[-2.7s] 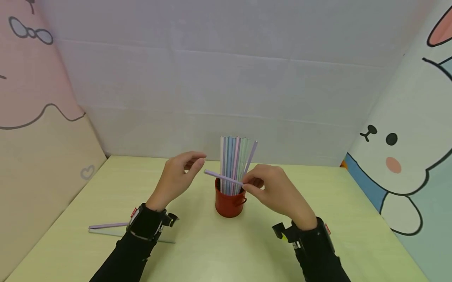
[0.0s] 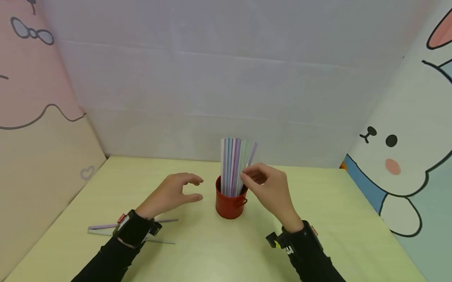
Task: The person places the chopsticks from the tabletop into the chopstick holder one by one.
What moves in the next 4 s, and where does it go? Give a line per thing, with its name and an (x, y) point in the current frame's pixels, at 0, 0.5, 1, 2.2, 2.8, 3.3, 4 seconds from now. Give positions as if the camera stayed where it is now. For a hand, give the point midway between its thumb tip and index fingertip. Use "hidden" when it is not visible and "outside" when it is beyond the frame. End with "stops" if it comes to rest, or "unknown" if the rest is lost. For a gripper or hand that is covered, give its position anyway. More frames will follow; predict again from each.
purple straw-like chopstick: (133, 223) (133, 223) (134, 223) (216, 213) (234, 211) (231, 200) (256, 156)
left hand: (201, 191) (143, 218) (120, 225) (197, 211) (212, 209) (208, 172) (228, 184)
right hand: (241, 176) (260, 197) (270, 204) (220, 212) (224, 211) (237, 203) (253, 163)

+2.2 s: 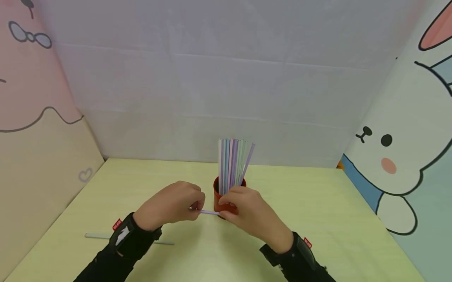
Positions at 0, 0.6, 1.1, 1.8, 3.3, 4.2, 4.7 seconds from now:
purple straw-like chopstick: (215, 213) (233, 211) (230, 200) (253, 156) (240, 169) (245, 170) hidden
left hand: (195, 212) (211, 210) (207, 173) (226, 185) (228, 189) (228, 189) (213, 192)
right hand: (219, 212) (223, 212) (235, 203) (251, 164) (238, 176) (243, 179) (255, 178)

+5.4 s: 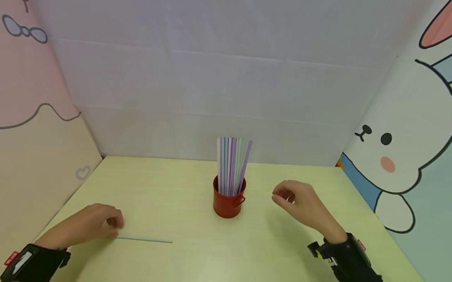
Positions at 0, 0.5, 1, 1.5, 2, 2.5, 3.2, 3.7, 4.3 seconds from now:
light blue straw-like chopstick: (128, 237) (142, 232) (184, 217) (221, 211) (235, 206) (228, 190) (249, 147) (236, 159) (230, 169)
left hand: (120, 233) (118, 235) (155, 220) (192, 211) (206, 207) (205, 173) (222, 186) (225, 189) (225, 190)
right hand: (271, 198) (271, 200) (245, 196) (217, 212) (217, 208) (237, 196) (246, 152) (230, 162) (225, 172)

